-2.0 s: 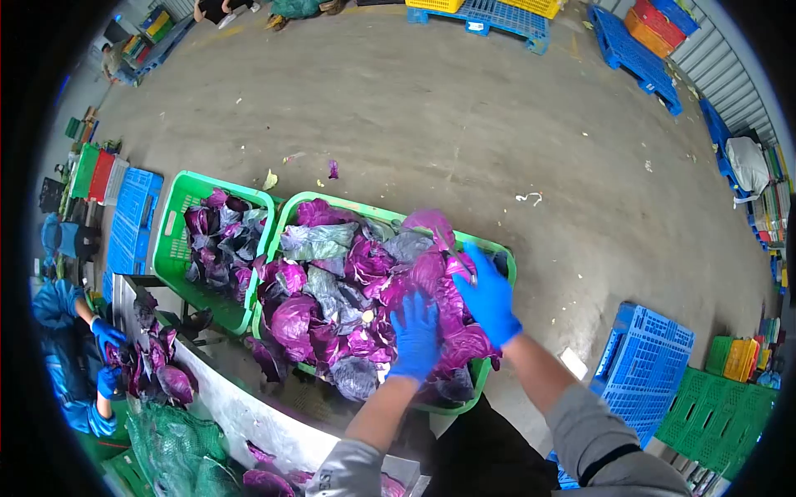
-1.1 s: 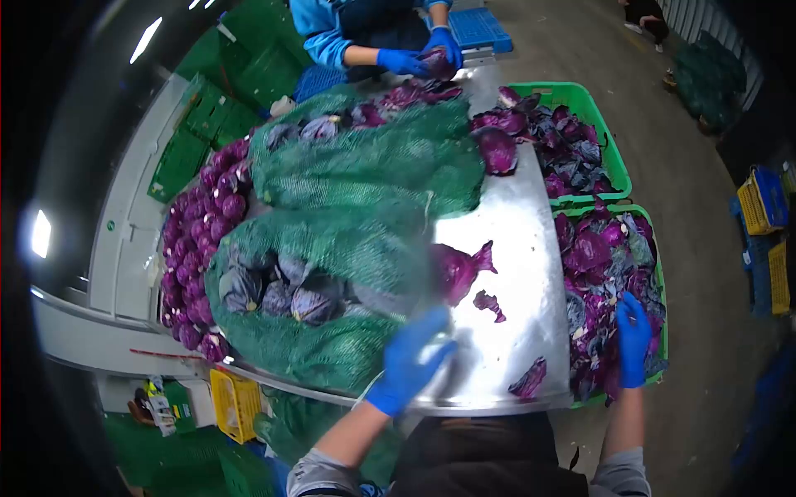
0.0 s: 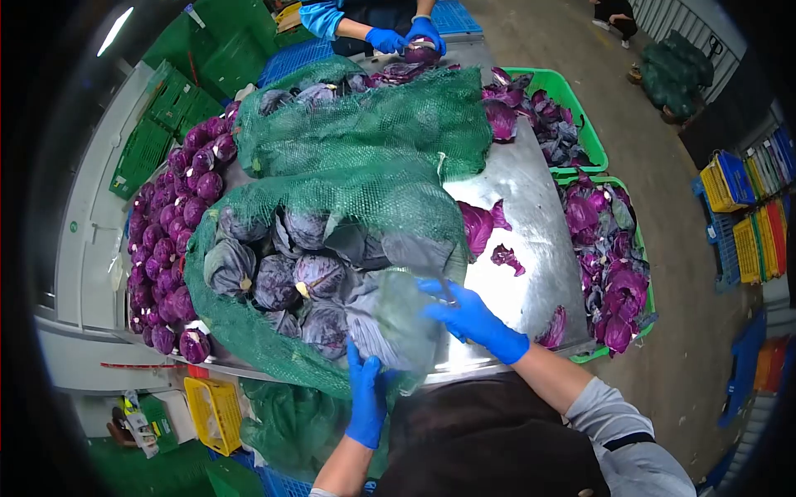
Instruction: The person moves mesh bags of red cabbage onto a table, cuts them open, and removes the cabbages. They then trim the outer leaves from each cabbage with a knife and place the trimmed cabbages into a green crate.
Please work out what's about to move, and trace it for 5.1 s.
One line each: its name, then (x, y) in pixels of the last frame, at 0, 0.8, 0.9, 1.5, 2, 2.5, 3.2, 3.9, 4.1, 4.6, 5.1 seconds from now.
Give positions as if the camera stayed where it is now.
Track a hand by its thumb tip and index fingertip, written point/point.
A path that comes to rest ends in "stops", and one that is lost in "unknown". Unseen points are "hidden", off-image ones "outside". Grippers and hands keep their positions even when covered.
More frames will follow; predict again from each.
red cabbage head: (386, 321) (543, 283) (548, 282) (548, 273) (556, 291) (546, 288) (535, 292) (537, 289) (550, 273) (551, 276) (551, 284)
trimming knife: (445, 290) (569, 298) (571, 297) (564, 294) hidden hidden hidden hidden hidden (573, 279) (589, 243)
bunch of grey-green outer leaves: hidden hidden hidden hidden hidden hidden hidden (581, 255) (618, 240) (646, 248) (646, 248)
left hand: (370, 357)/(365, 338) (549, 305)/(532, 238) (556, 303)/(539, 236) (564, 305)/(548, 242) (555, 341)/(543, 289) (592, 284)/(571, 250) (549, 299)/(531, 265) (522, 320)/(507, 267) (531, 297)/(524, 246) (566, 301)/(528, 242) (547, 314)/(537, 251)
right hand: (426, 311)/(417, 284) (567, 309)/(569, 297) (569, 307)/(571, 302) (558, 307)/(565, 301) (578, 309)/(576, 277) (580, 302)/(580, 270) (576, 301)/(573, 273) (615, 273)/(610, 260) (625, 272)/(620, 278) (567, 292)/(562, 291) (580, 244)/(574, 241)

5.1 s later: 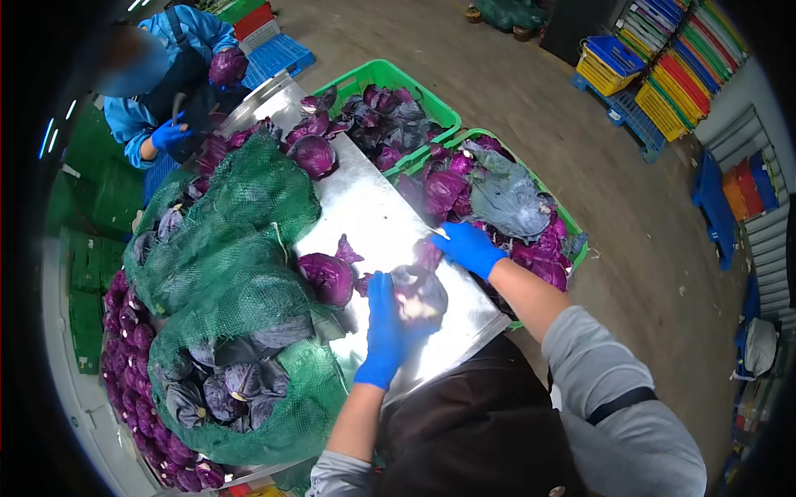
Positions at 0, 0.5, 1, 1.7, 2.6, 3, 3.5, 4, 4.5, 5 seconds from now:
red cabbage head: (414, 298) (398, 302) (393, 306) (421, 296) (410, 315) (419, 307) (417, 311) (399, 333) (386, 317) (377, 314)
trimming knife: (438, 234) (437, 254) (437, 275) hidden (438, 276) (428, 251) (450, 249) (467, 248) (452, 270) (435, 292)
left hand: (430, 325)/(381, 276) (420, 331)/(368, 283) (401, 315)/(352, 293) (444, 312)/(391, 280) (429, 329)/(364, 294) (446, 327)/(390, 285) (429, 341)/(378, 282) (420, 361)/(362, 320) (392, 322)/(352, 305) (374, 314)/(342, 303)
right hand: (424, 243)/(423, 239) (412, 298)/(402, 277) (430, 287)/(430, 288) (428, 266)/(430, 267) (433, 290)/(439, 255) (423, 278)/(417, 256) (419, 299)/(411, 250) (463, 266)/(464, 271) (416, 323)/(407, 296) (429, 313)/(426, 299)

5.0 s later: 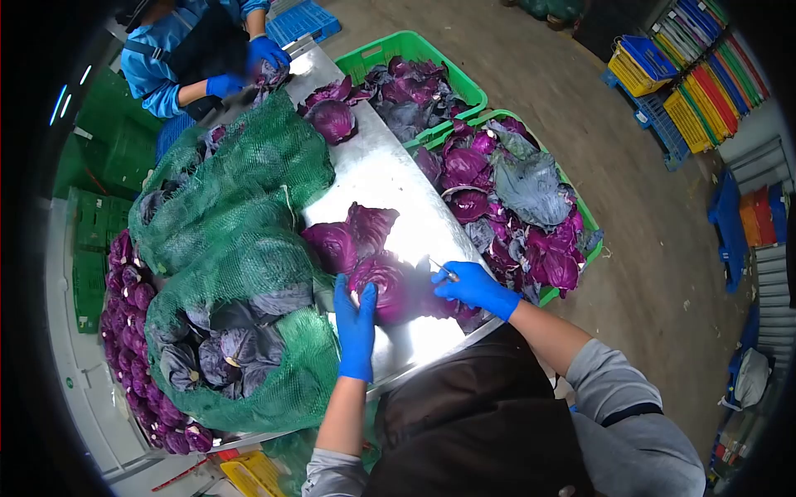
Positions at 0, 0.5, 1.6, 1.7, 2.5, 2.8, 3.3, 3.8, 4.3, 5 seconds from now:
red cabbage head: (383, 288) (397, 286) (395, 303) (401, 297) (399, 272) (408, 280) (401, 287) (398, 284) (401, 281) (392, 300)
trimming knife: (445, 272) (461, 231) (445, 300) (441, 289) (391, 254) hidden hidden hidden hidden hidden
left hand: (380, 288)/(347, 274) (392, 291)/(364, 263) (369, 312)/(346, 286) (411, 315)/(359, 286) (419, 286)/(386, 248) (425, 304)/(380, 259) (427, 312)/(368, 271) (415, 291)/(374, 268) (428, 303)/(369, 269) (411, 330)/(357, 290)
right hand: (436, 292)/(435, 278) (451, 245)/(454, 221) (421, 270)/(425, 288) (427, 262)/(430, 279) (411, 265)/(405, 237) (411, 216)/(416, 233) (425, 268)/(440, 215) (417, 284)/(421, 245) (421, 264)/(425, 233) (417, 278)/(414, 241)

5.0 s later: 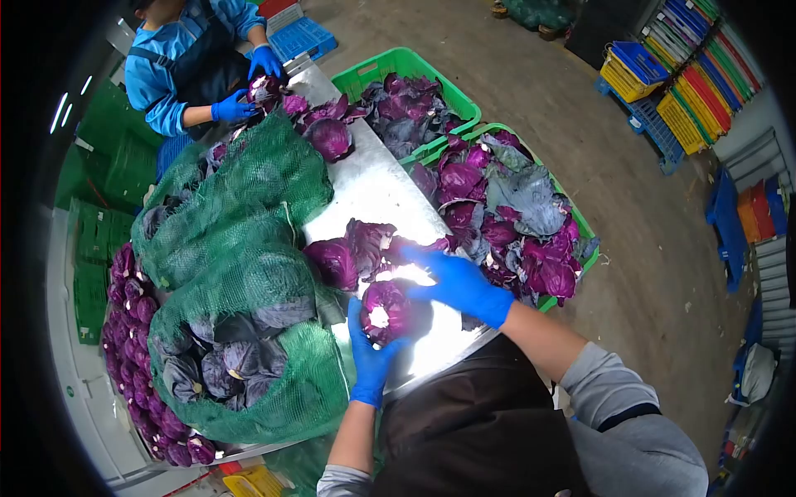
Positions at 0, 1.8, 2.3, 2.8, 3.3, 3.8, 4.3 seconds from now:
red cabbage head: (391, 312) (392, 311) (355, 340) (161, 418) (152, 417) (135, 398) hidden
trimming knife: hidden hidden (456, 179) (421, 240) (419, 247) (414, 260) hidden
left hand: (410, 341)/(356, 303) (427, 307)/(415, 279) (387, 333)/(379, 303) (161, 430)/(151, 411) (149, 436)/(146, 420) (123, 390)/(126, 379) (120, 365)/(120, 353)
right hand: (415, 290)/(410, 254) (433, 282)/(404, 240) (436, 225)/(438, 213) (418, 242)/(420, 233) (416, 262)/(416, 262) (414, 274)/(415, 277) (394, 293)/(396, 293)

